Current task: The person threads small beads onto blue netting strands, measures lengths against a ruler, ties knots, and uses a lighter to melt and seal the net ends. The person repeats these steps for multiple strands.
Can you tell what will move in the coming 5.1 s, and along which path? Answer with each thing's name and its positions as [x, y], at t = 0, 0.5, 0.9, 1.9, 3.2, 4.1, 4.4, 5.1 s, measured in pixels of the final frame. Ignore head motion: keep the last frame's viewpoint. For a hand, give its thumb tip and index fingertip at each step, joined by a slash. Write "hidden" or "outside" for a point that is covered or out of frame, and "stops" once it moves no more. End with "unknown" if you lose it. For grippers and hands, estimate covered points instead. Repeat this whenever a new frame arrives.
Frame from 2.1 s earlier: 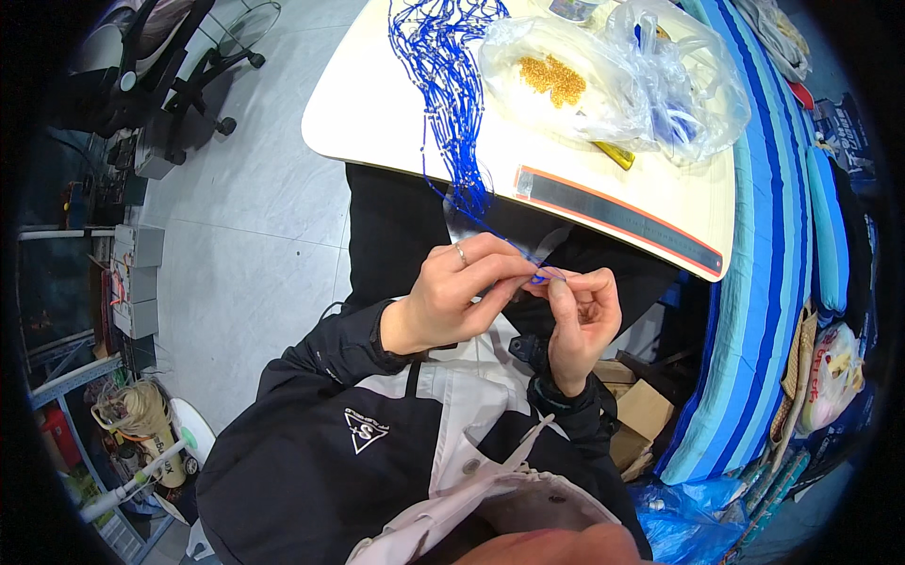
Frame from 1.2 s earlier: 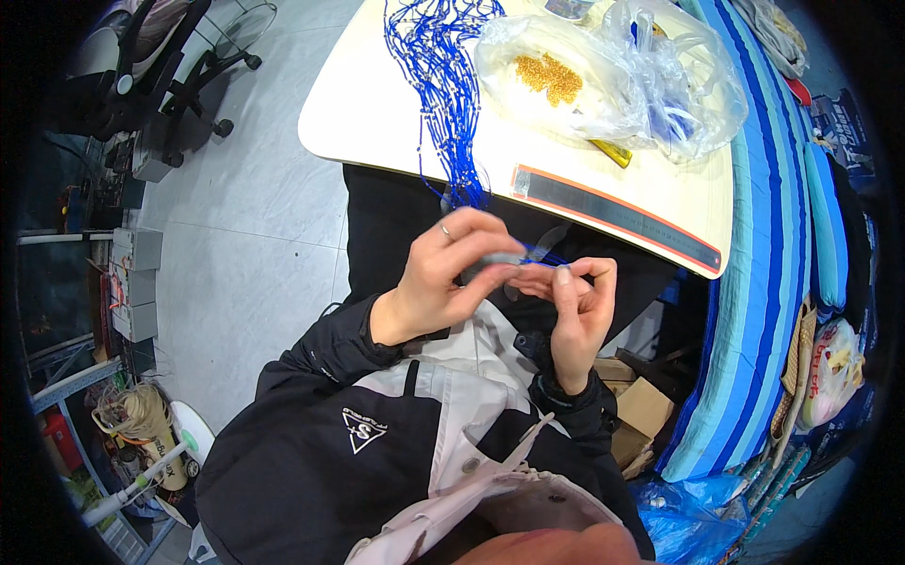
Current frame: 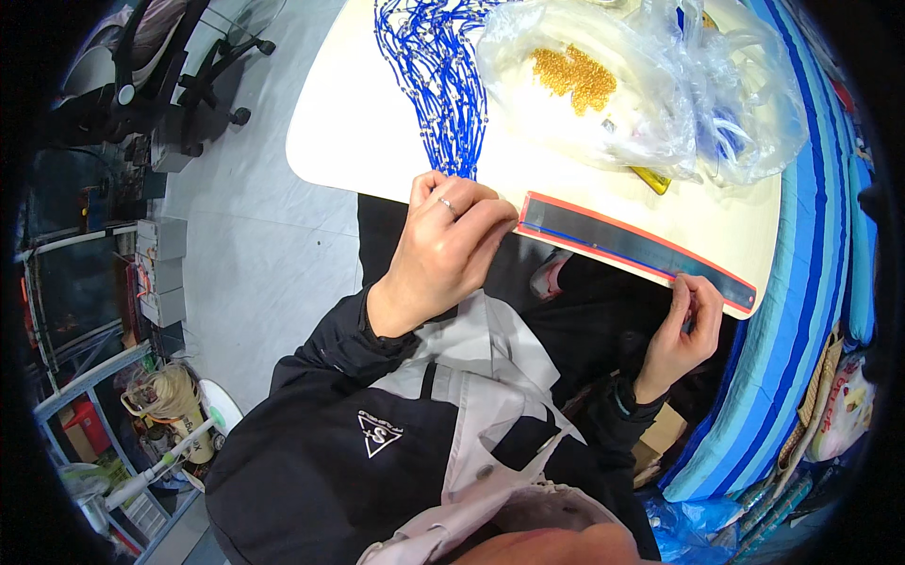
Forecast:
blue beaded strand: [591, 246] [589, 243] [601, 246] [529, 221] [510, 281] [508, 281] [503, 280] [484, 285]
left hand: [502, 223]/[508, 215] [503, 221]/[508, 215] [493, 219]/[500, 217] [608, 319]/[641, 266] [562, 360]/[573, 360] [555, 355]/[568, 358] stops
right hand: [683, 279]/[685, 278] [684, 278]/[689, 271] [697, 286]/[702, 282] [657, 299]/[662, 305] [597, 360]/[607, 361] [586, 359]/[596, 365] [589, 355]/[598, 363] [573, 360]/[586, 361]

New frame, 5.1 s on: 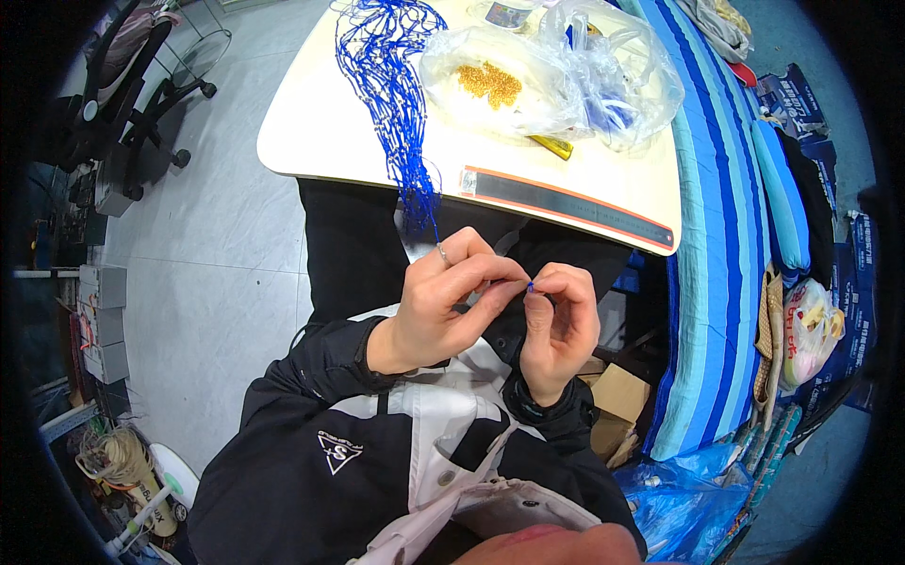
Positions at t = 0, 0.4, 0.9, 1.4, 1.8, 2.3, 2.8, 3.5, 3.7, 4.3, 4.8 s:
blue beaded strand: [437, 233] [437, 233] [436, 233] [437, 233] [437, 233] [434, 234] [437, 236] [436, 221] [436, 220] [514, 274] [528, 240]
left hand: [509, 287]/[516, 274] [507, 287]/[516, 274] [509, 288]/[519, 272] [508, 288]/[519, 278] [509, 288]/[516, 278] [512, 291]/[517, 281] [512, 293]/[518, 283] [499, 277]/[506, 271] [499, 276]/[503, 262] [474, 273]/[490, 270] [501, 248]/[497, 214]
right hand: [525, 289]/[537, 286] [527, 289]/[541, 285] [536, 286]/[548, 283] [529, 285]/[542, 284] [527, 286]/[539, 284] [535, 284]/[545, 284] [536, 290]/[545, 289] [519, 287]/[509, 270] [518, 284]/[517, 282] [536, 274]/[539, 266] [594, 253]/[593, 246]

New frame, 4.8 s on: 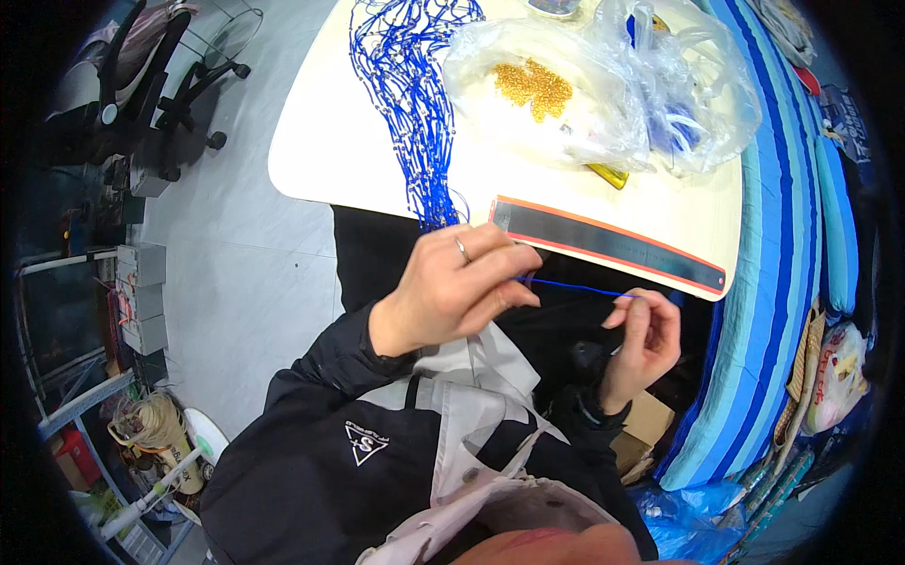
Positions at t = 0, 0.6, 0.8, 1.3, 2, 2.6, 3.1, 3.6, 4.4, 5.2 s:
blue beaded strand: [563, 285] [559, 242] [559, 241] [552, 238] [558, 236] [521, 210] [473, 245] [460, 272] [456, 256] [491, 304]
pink thread snips: hidden hidden hidden hidden hidden hidden hidden hidden [669, 188] [570, 356]
left hand: [531, 297]/[529, 262] [470, 229]/[478, 216] [470, 227]/[478, 217] [466, 221]/[472, 216] [461, 221]/[465, 215] [567, 313]/[589, 269] [532, 307]/[542, 301] [500, 327]/[530, 326] [535, 308]/[529, 309] [531, 314]/[528, 311]
right hand: [635, 301]/[635, 293] [662, 273]/[665, 273] [661, 272]/[665, 271] [658, 274]/[664, 271] [654, 272]/[662, 266] [595, 306]/[602, 297] [558, 308]/[559, 309] [531, 317]/[537, 310] [655, 195]/[668, 195] [569, 355]/[584, 312]

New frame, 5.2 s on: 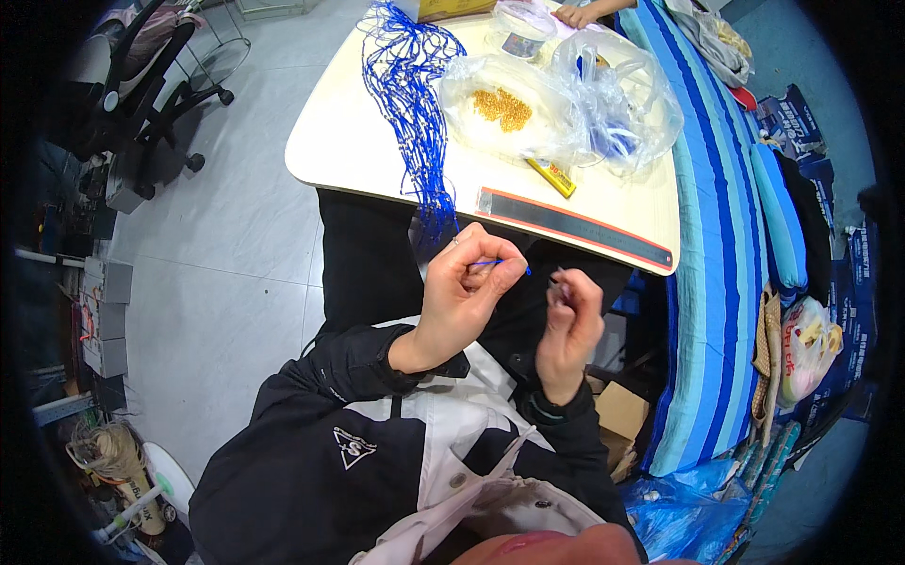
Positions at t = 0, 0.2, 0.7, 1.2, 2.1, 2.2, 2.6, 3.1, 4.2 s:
blue beaded strand: [484, 263] [484, 268] [484, 270] [484, 269] [469, 249] [470, 253] [510, 259] [510, 261] [513, 267]
pink thread snips: [557, 285] [538, 288] [541, 289] [616, 232] [623, 195] stops
yellow lighter: [552, 175] [552, 175] [552, 175] [552, 175] [568, 247] [541, 271] [528, 290] [519, 286] [559, 293]
left hand: [518, 267]/[515, 267] [519, 269]/[515, 268] [519, 271]/[514, 271] [518, 270]/[511, 272] [495, 244]/[496, 243] [497, 247]/[498, 244] [499, 258]/[504, 252] [500, 261]/[507, 255] [510, 266]/[506, 266]
right hand: [554, 298]/[559, 269] [513, 295]/[545, 272] [518, 288]/[545, 274] [606, 237]/[617, 230] [575, 250]/[557, 235] [555, 271]/[535, 257] [557, 266]/[511, 305] [550, 267]/[507, 305] [526, 267]/[523, 263]

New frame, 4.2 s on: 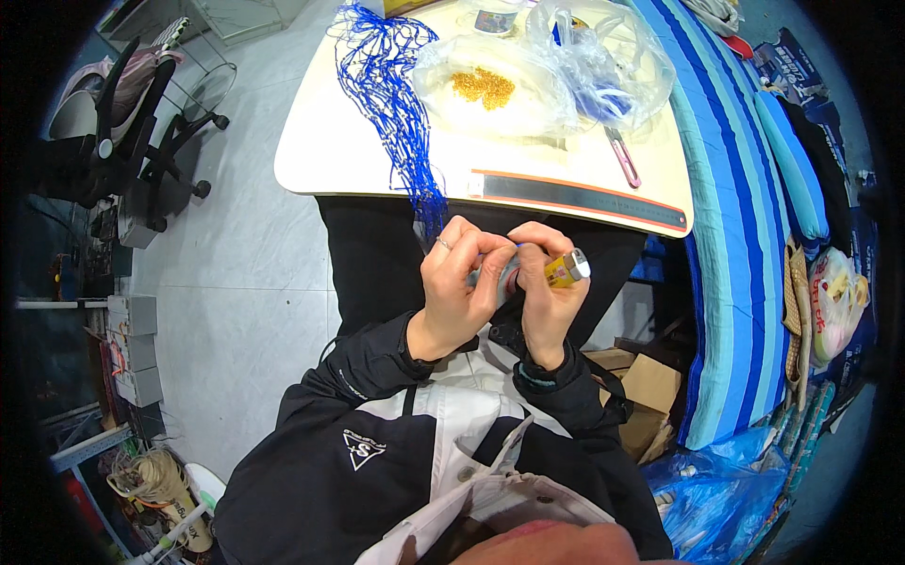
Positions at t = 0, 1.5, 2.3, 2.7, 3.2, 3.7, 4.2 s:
blue beaded strand: [515, 247] [336, 152] stops
blue beaded strand: hidden hidden [444, 207] [466, 227] [505, 219] [515, 214] [506, 197]
yellow lighter: [564, 268] [586, 144] stops
left hand: [508, 247]/[504, 247] [311, 292]/[307, 282] [419, 207]/[426, 193] [405, 193]/[410, 183] [397, 196]/[401, 190] [411, 204]/[414, 197] [480, 198]/[490, 165]
right hand: [526, 245]/[523, 241] [434, 225]/[437, 214] [463, 215]/[450, 221] [512, 234]/[480, 253] [595, 249]/[588, 252] [623, 235]/[628, 239] [611, 223]/[613, 225]

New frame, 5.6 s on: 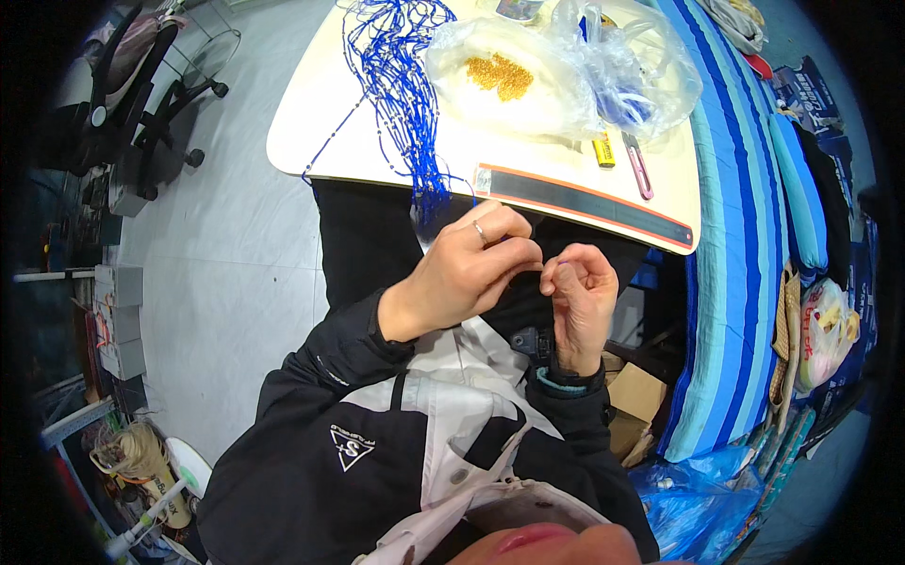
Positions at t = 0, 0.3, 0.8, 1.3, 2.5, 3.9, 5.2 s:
blue beaded strand: [471, 195] [463, 181] [480, 195] [499, 213] [499, 215] [516, 213] [532, 203]
left hand: [523, 266]/[529, 258] [533, 271]/[541, 261] [513, 282]/[518, 273] [506, 274]/[507, 261] [502, 269]/[510, 258] [497, 266]/[506, 256] [454, 196]/[459, 182]
right hand: [558, 263]/[560, 254] [521, 287]/[516, 274] [530, 282]/[527, 278] [531, 279]/[542, 275] [533, 277]/[546, 275] [576, 255]/[576, 253] [613, 233]/[613, 215]

